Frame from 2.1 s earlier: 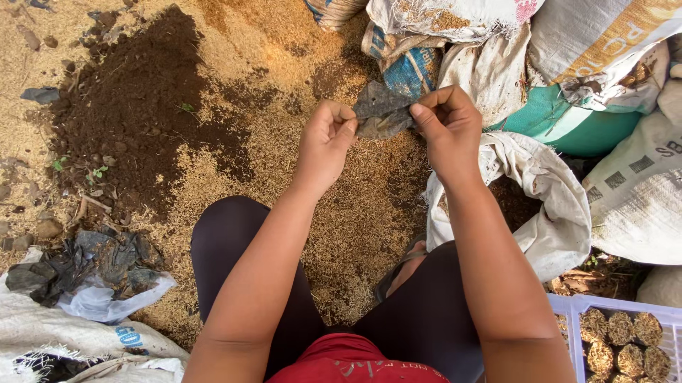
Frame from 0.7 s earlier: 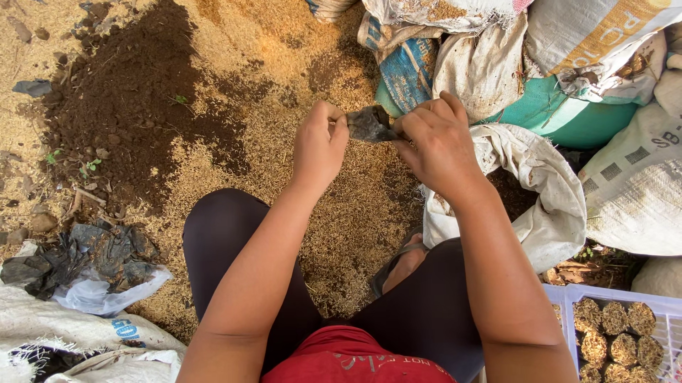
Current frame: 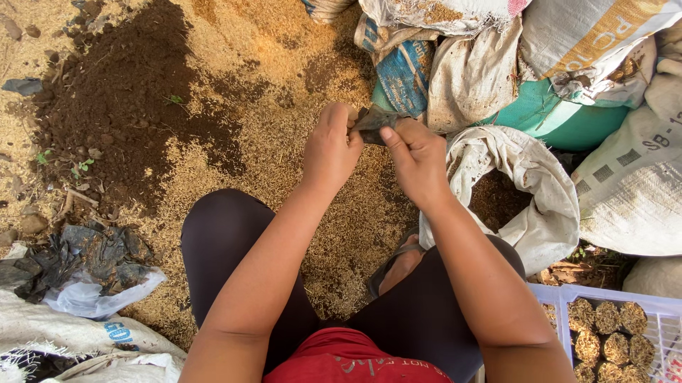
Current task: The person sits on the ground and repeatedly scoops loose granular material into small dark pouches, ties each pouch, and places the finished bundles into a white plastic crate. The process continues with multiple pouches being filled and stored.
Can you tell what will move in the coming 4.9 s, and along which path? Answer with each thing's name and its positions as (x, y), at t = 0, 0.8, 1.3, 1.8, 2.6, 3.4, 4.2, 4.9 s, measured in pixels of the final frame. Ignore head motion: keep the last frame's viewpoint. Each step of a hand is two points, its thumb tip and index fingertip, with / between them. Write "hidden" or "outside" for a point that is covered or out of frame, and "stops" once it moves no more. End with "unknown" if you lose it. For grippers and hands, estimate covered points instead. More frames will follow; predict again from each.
small black plastic pouch: (373, 124) (377, 134) (371, 142) (389, 136) (314, 186) (310, 186) (309, 193) (309, 187)
left hand: (354, 132)/(350, 116) (355, 118)/(361, 123) (353, 129)/(356, 119) (367, 137)/(365, 127) (296, 143)/(294, 136) (299, 191)/(300, 188) (302, 199)/(303, 185) (301, 201)/(301, 201)
right hand: (386, 129)/(395, 143) (367, 154)/(373, 148) (370, 179)/(381, 176) (406, 126)/(394, 148) (312, 194)/(309, 194) (356, 171)/(377, 154) (313, 179)/(310, 183) (334, 186)/(335, 160)

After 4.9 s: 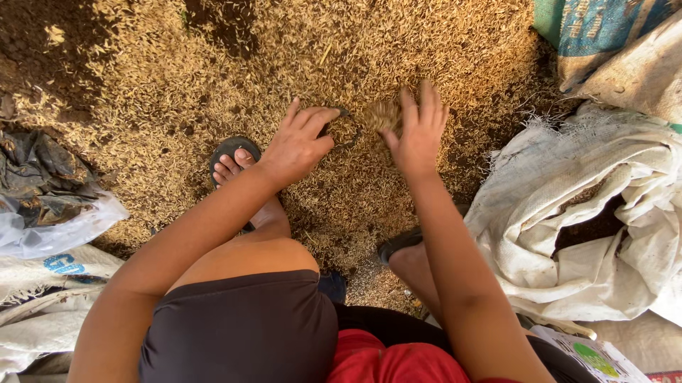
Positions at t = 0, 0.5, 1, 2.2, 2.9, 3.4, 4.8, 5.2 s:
left hand: (318, 147)/(319, 149) (330, 128)/(334, 123) (321, 129)/(334, 116) (332, 122)/(334, 115) (336, 122)/(333, 121) (334, 119)/(333, 117) (333, 117)/(331, 113) (334, 127)/(330, 114)
right hand: (375, 125)/(400, 87) (394, 124)/(396, 108) (351, 156)/(338, 136) (369, 137)/(369, 125) (343, 144)/(351, 130) (339, 150)/(343, 128) (341, 147)/(363, 135) (345, 150)/(354, 130)

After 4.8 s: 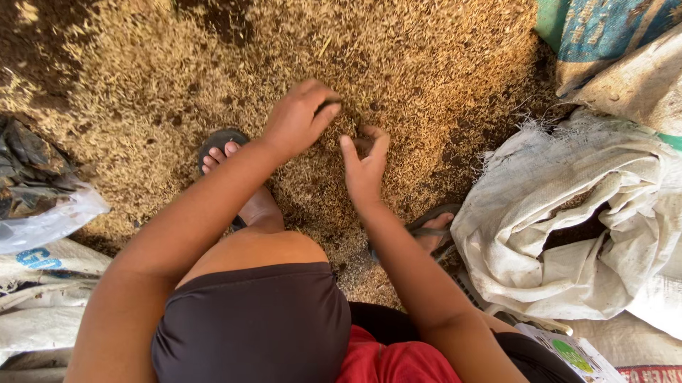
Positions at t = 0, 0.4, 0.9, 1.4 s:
left hand: (338, 106)/(336, 101) (339, 116)/(334, 103) (334, 127)/(332, 108) (332, 118)/(330, 99)
right hand: (344, 138)/(365, 127) (347, 141)/(359, 122) (338, 142)/(357, 123) (380, 140)/(382, 117)

